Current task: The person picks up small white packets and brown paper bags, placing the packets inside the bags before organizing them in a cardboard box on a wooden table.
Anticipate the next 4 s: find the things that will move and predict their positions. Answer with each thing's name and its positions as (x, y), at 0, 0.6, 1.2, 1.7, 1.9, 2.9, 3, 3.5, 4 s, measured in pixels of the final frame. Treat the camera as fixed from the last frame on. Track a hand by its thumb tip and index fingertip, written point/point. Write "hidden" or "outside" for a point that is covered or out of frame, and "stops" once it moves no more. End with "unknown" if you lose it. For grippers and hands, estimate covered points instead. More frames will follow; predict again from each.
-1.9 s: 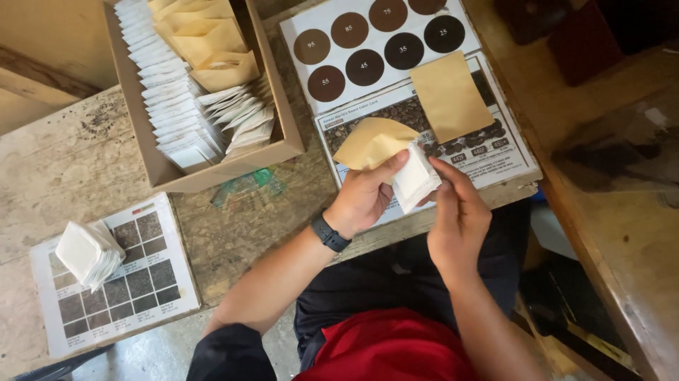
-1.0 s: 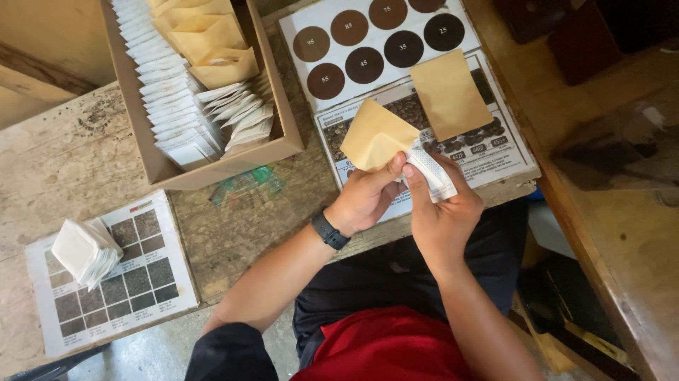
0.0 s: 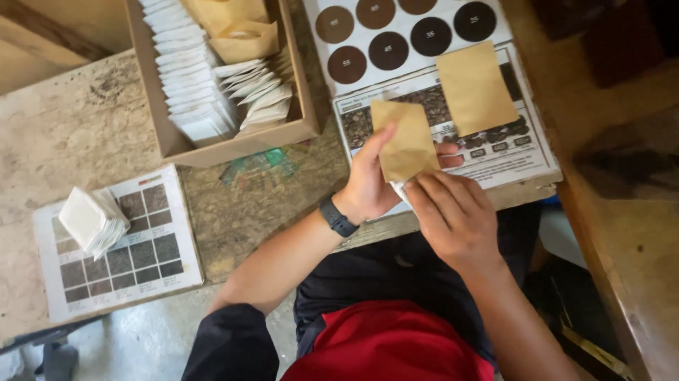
brown paper bag: (404, 141) (399, 140) (395, 140) (410, 133) (445, 125) (433, 128) (430, 130) (435, 124) (404, 137)
small white packet: (401, 190) (393, 191) (418, 185) (437, 181) (478, 169) (445, 173) (448, 171) (452, 173) (414, 192)
left hand: (390, 123)/(441, 133) (394, 134)/(431, 140) (393, 136)/(426, 131) (387, 126)/(448, 153) (436, 159)/(437, 182) (439, 164)/(427, 189) (440, 166)/(432, 191) (439, 161)/(447, 176) (405, 142)/(424, 139)
right hand: (415, 189)/(407, 184) (407, 192)/(394, 186) (402, 184)/(394, 180) (439, 167)/(433, 166) (465, 152)/(471, 148) (455, 165)/(447, 168) (456, 162)/(451, 164) (457, 157)/(449, 159) (429, 173)/(415, 172)

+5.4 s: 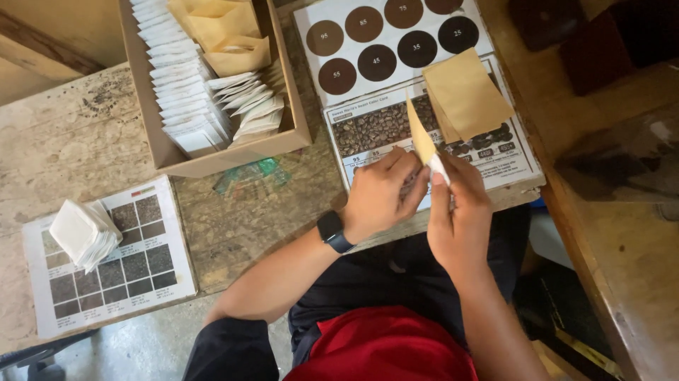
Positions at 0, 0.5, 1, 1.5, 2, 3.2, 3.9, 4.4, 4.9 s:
brown paper bag: (420, 135) (437, 134) (423, 148) (427, 152) (420, 151) (306, 63) (187, 37) (222, 52) (227, 54)
left hand: (426, 171)/(414, 178) (422, 170)/(421, 189) (434, 186)/(427, 203) (429, 189)/(422, 203) (426, 193)/(418, 209) (226, 91)/(233, 76) (243, 100)/(236, 81) (231, 101)/(238, 90) (215, 100)/(243, 89)
right hand: (435, 174)/(430, 156) (430, 169)/(434, 161) (442, 173)/(442, 178) (440, 181)/(427, 171) (444, 164)/(446, 186) (354, 49)/(328, 60) (211, 32)/(201, 40) (244, 49)/(235, 47) (252, 66)/outside

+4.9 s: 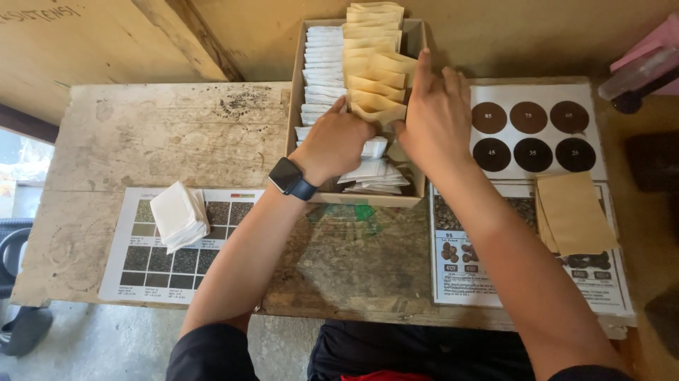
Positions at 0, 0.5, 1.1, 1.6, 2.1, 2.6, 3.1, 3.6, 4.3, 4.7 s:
brown paper bag: (379, 112) (371, 100) (393, 129) stops
small white packet: hidden hidden hidden hidden hidden (377, 177) (380, 162) (443, 201) (536, 283) (519, 282)
left hand: (349, 144)/(375, 141) (349, 142)/(374, 137) (363, 149)/(377, 136) (363, 136)/(378, 130) (362, 172)/(371, 177) (359, 177)/(368, 174) (371, 163)/(372, 153) (428, 179)/(439, 175) (522, 322)/(547, 250) (509, 299)/(538, 253)
right hand: (392, 127)/(428, 51) (380, 116)/(398, 46) (407, 336)/(413, 282) outside (454, 380)/outside outside outside outside (536, 296)/(541, 286) (535, 292)/(539, 284)

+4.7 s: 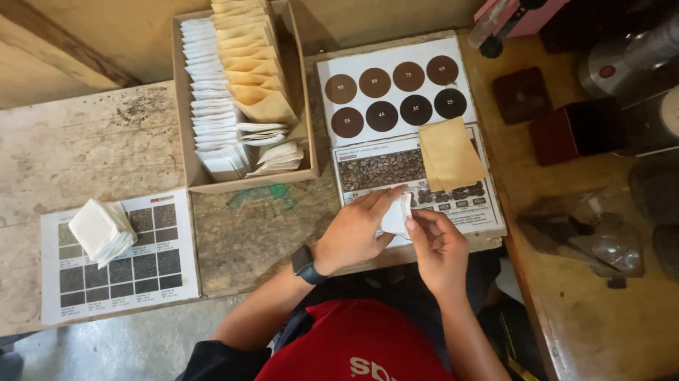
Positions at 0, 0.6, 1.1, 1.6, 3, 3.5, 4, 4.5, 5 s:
small white packet: (397, 215) (408, 221) (441, 218) (445, 218) (452, 217) stops
brown paper bag: (453, 153) (453, 153) (455, 145) (454, 146) (387, 192) (403, 204) (406, 202) (411, 204) (402, 216)
left hand: (393, 230)/(404, 188) (413, 236)/(409, 180) (454, 191)/(451, 174) (446, 176)/(443, 178) (417, 235)/(409, 229) (416, 226)/(412, 226) (420, 239)/(416, 244) (422, 241)/(425, 239) (403, 193)/(389, 178)
right hand: (409, 220)/(413, 212) (420, 224)/(424, 218) (454, 222)/(460, 215) (460, 222)/(468, 214) (414, 236)/(414, 220) (416, 240)/(423, 224) (432, 234)/(440, 221) (429, 229)/(424, 221) (411, 237)/(412, 240)

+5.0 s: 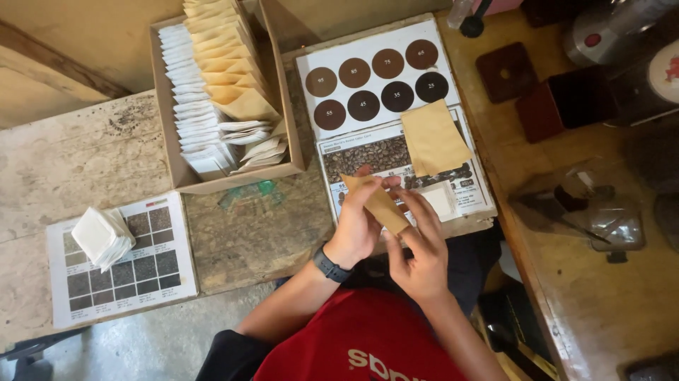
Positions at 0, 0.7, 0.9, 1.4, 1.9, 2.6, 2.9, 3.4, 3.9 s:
small white packet: (437, 201) (437, 201) (437, 201) (437, 201) (430, 201) (449, 210) (413, 239) (397, 242) (377, 229)
left hand: (378, 181)/(369, 169) (389, 185)/(383, 169) (389, 186)/(381, 170) (388, 186)/(379, 171) (359, 172)/(364, 174) (351, 164)/(360, 177) (355, 164)/(367, 177) (350, 166)/(360, 177) (346, 174)/(352, 192)
right hand: (385, 223)/(388, 227) (393, 227)/(381, 201) (396, 229)/(386, 203) (392, 238)/(384, 228) (413, 210)/(455, 188) (435, 219)/(455, 212) (400, 235)/(428, 258) (392, 233)/(405, 257) (395, 235)/(384, 226)

